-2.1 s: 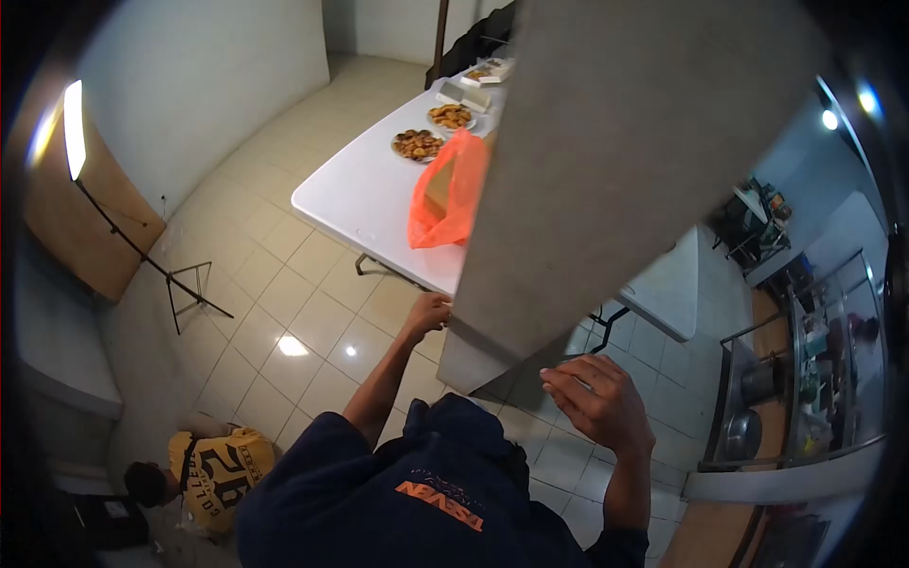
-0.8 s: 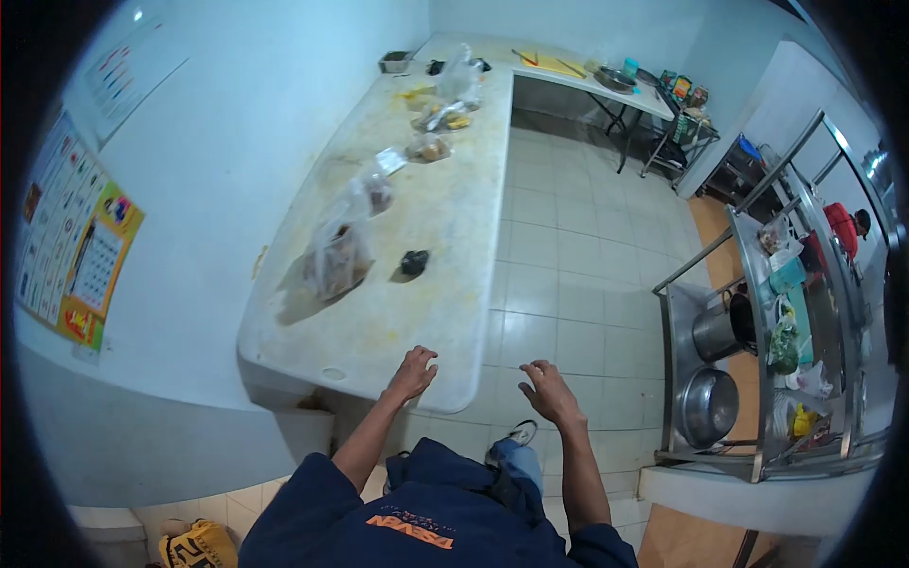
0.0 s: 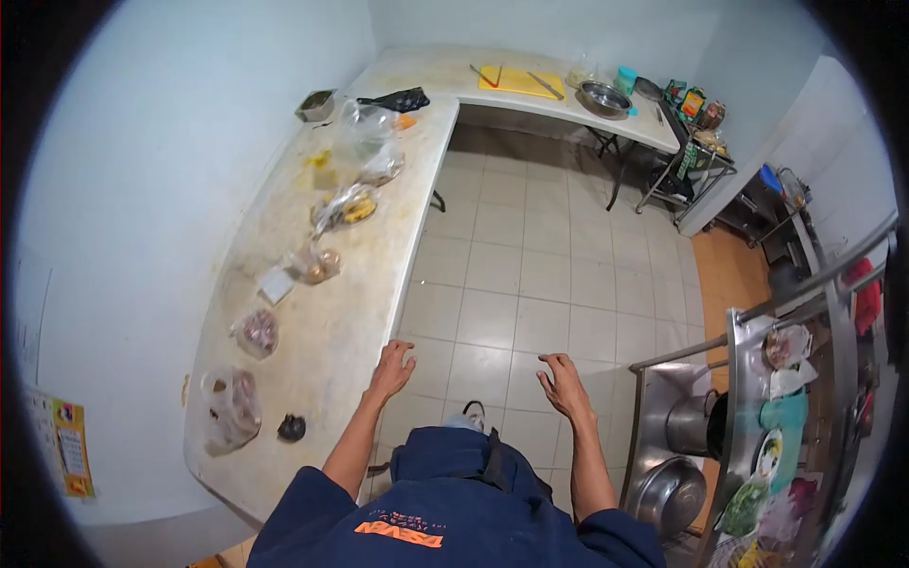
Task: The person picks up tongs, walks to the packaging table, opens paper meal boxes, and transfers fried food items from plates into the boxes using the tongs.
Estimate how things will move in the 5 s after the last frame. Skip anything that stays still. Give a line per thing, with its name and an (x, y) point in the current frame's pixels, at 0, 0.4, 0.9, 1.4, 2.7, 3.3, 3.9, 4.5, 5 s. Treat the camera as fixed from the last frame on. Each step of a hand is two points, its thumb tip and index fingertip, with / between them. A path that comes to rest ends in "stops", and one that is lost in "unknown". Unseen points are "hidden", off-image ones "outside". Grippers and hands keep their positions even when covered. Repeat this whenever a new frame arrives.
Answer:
metal tongs with red handle: (487, 77) (487, 77) (487, 77) (487, 77) (468, 92) (418, 171) (320, 274) (376, 408) (401, 557)
left hand: (414, 360)/(412, 347) (476, 226)/(474, 219) (499, 135)/(492, 131) (499, 92)/(481, 88) (499, 89)/(495, 99) (407, 199)/(392, 221) (302, 326)/(292, 328) (320, 425)/(318, 414) (322, 556)/(319, 544)
right hand: (541, 373)/(543, 357) (584, 275)/(585, 267) (577, 155)/(575, 153) (553, 113)/(553, 113) (483, 84)/(479, 93) (440, 163)/(438, 165) (344, 263)/(350, 257) (393, 457)/(403, 442) outside

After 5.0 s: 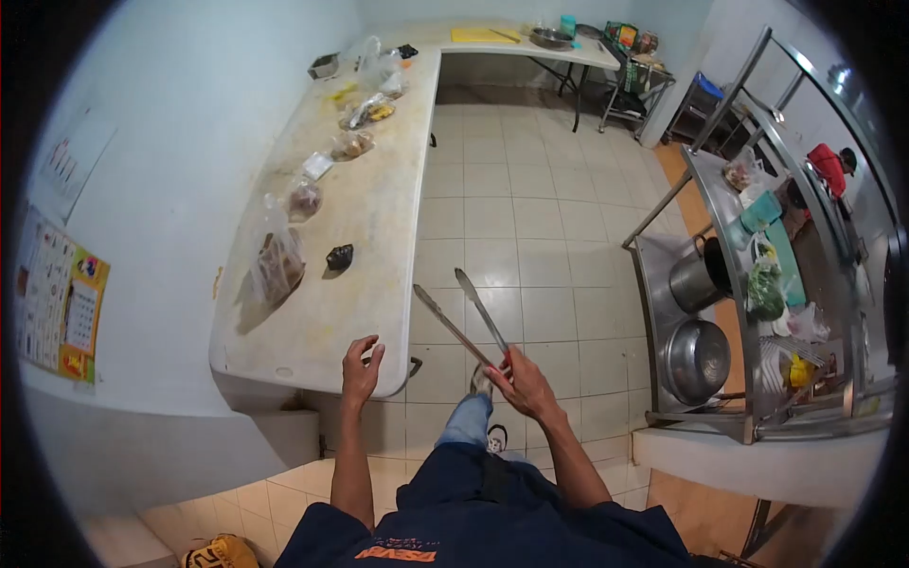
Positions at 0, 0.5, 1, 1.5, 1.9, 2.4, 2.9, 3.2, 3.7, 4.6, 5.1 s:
metal tongs with red handle: (467, 325) (435, 457) (304, 539) outside (213, 551) (146, 465) (126, 407) (117, 367) (108, 324) (138, 257) (146, 241)
left hand: (380, 345)/(376, 336) (281, 440)/(280, 431) (222, 493)/(221, 483) (199, 537)/(203, 523) (167, 525)/(177, 510) (121, 444)/(125, 434) (108, 397)/(109, 385) (97, 369)/(98, 358) (97, 327)/(100, 320) (124, 241)/(128, 237) (158, 226)/(163, 223)
right hand: (487, 371)/(503, 358) (423, 508)/(435, 495) outside outside outside (143, 488)/(152, 491) (121, 428)/(125, 423) (109, 386)/(114, 383) (100, 340)/(104, 336) (128, 268)/(133, 267) (139, 252)/(142, 256)

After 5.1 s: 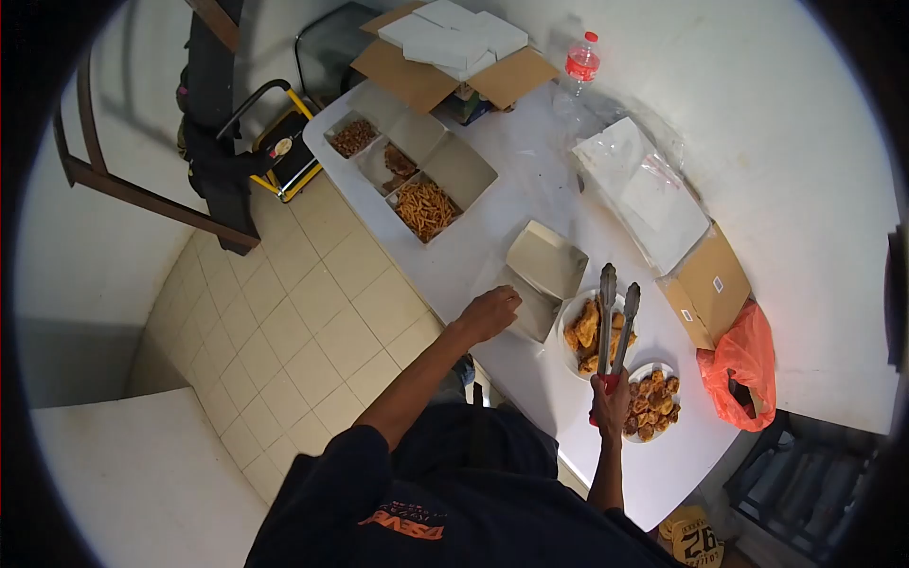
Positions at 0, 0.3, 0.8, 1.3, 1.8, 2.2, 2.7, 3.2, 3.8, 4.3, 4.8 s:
metal tongs with red handle: (612, 335) (608, 339) (580, 353) (501, 308) (501, 310) (566, 318) (576, 376) (540, 371) (528, 360) (533, 357) (524, 287)
white paper meal box: (537, 280) (534, 286) (507, 324) (512, 329) (514, 330) (515, 333) (512, 330) (488, 314) stops
translucent liner sheet: (523, 307) (517, 313) (509, 353) (510, 359) (509, 360) (509, 361) (499, 364) (493, 341) stops
left hand: (513, 317)/(516, 301) (507, 336)/(510, 313) (524, 377)/(507, 351) (528, 382)/(515, 353) (529, 382)/(516, 357) (493, 381)/(494, 365) (477, 358)/(463, 343) (473, 352)/(458, 341) (466, 352)/(449, 339) (466, 356)/(448, 341) (466, 359)/(466, 352)
right hand: (596, 377)/(609, 370) (593, 384)/(604, 379) (589, 401)/(605, 371) (531, 342)/(545, 324) (537, 339)/(549, 323) (570, 369)/(588, 338) (589, 423)/(600, 394) (567, 404)/(569, 379) (558, 387)/(557, 363) (559, 389)/(565, 364) (538, 332)/(551, 314)

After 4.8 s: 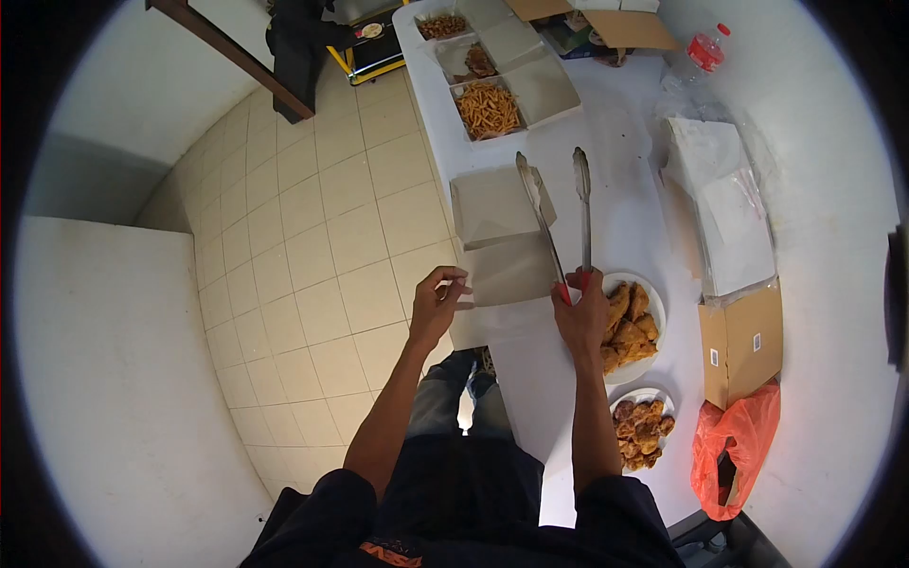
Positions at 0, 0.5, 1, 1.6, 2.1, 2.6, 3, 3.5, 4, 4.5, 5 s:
metal tongs with red handle: (564, 227) (577, 211) (571, 211) (655, 330) (653, 369) (620, 363) (617, 365) (617, 353) (554, 303) (554, 317) (644, 351)
translucent liner sheet: (500, 280) (500, 253) (507, 258) (509, 262) stops
broad fried chicken piece: (609, 313) (609, 313) (609, 313) (609, 313) (609, 313) (609, 313) (604, 314) (598, 283) (534, 264) stops
left hand: (463, 279)/(467, 273) (467, 249)/(467, 243) (509, 285)/(511, 263) (456, 281)/(439, 261) (460, 292)/(444, 266) (460, 289)/(447, 262) (467, 293)/(461, 265) (477, 298)/(472, 268) (487, 307)/(474, 265) (490, 308)/(477, 263) (495, 296)/(501, 270)
right hand: (558, 286)/(581, 272) (565, 270)/(586, 257) (562, 267)/(586, 252) (641, 387)/(672, 366) (653, 424)/(680, 401) (618, 411)/(648, 389) (614, 413)/(630, 396) (618, 403)/(636, 376) (564, 352)/(585, 323) (562, 365)/(587, 336) (637, 405)/(660, 383)

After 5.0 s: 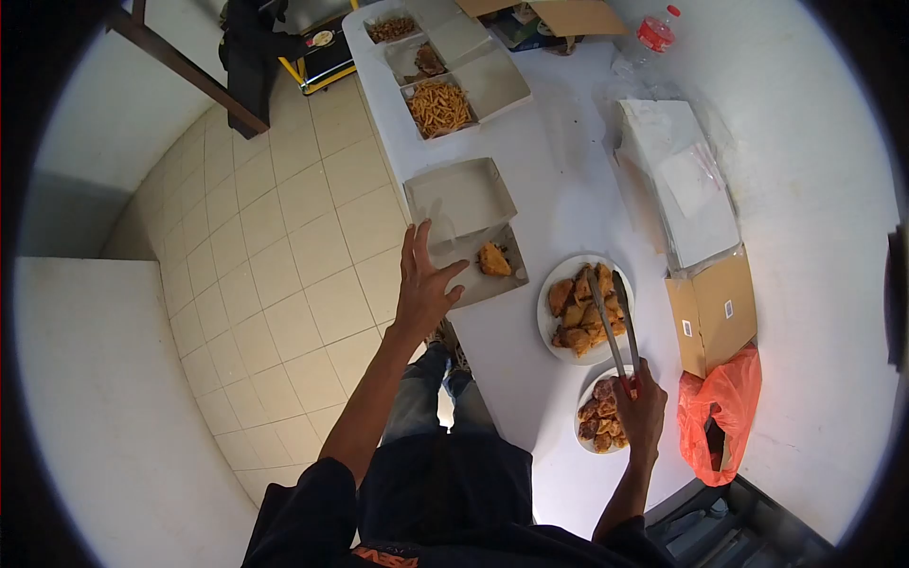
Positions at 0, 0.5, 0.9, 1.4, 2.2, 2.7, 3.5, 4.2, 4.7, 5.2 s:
metal tongs with red handle: (615, 328) (576, 346) (581, 345) (582, 347) (503, 318) (583, 319) (624, 321) (633, 324) (588, 321) (526, 289)
dark fried chicken piece: (560, 295) (560, 295) (560, 295) (562, 290) (464, 267) (460, 273) stops
narrow fried chicken piece: (604, 280) (604, 280) (604, 280) (604, 280) (604, 280) (604, 280) (604, 280) (613, 283) (554, 274) (473, 257)
left hand: (459, 290)/(463, 263) (451, 292)/(454, 252) (444, 289)/(447, 243) (445, 292)/(439, 241) (442, 299)/(440, 242) (449, 292)/(444, 243) (448, 273)/(450, 243) (455, 273)/(462, 258) (444, 271)/(464, 239) (436, 258)/(455, 236)
right hand: (615, 382)/(635, 358) (580, 395)/(605, 372) (583, 391)/(602, 368) (583, 396)/(594, 379) (519, 358)/(534, 327) (586, 382)/(609, 357) (627, 365)/(639, 361) (634, 373)/(643, 361) (600, 376)/(614, 351) (544, 342)/(561, 311)

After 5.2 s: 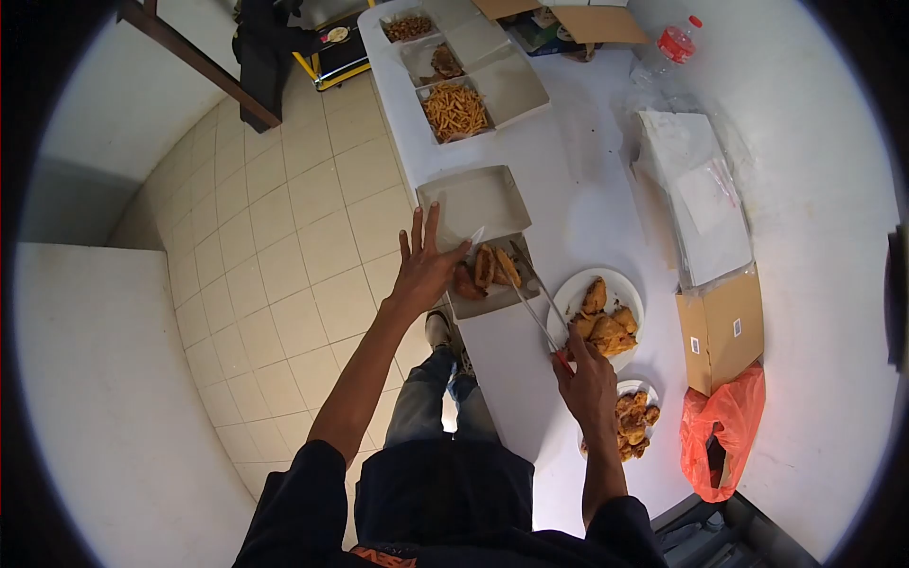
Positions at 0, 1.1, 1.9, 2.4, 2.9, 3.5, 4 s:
metal tongs with red handle: (537, 302) (584, 340) (615, 337) (611, 336) (550, 348) (532, 349) (517, 357)
golden fried chicken piece: (595, 297) (595, 297) (597, 294) (588, 280) (521, 283) (525, 288) (524, 301)
left hand: (447, 267)/(468, 244) (452, 270)/(473, 246) (451, 269)/(474, 251) (455, 270)/(463, 246) (460, 267)/(460, 250) (470, 245)/(472, 237) (503, 239)/(507, 237)
right hand: (553, 358)/(571, 327) (590, 401)/(611, 371) (623, 387)/(638, 372) (612, 390)/(629, 367) (559, 403)/(578, 373) (524, 402)/(547, 386) (485, 404)/(515, 400)

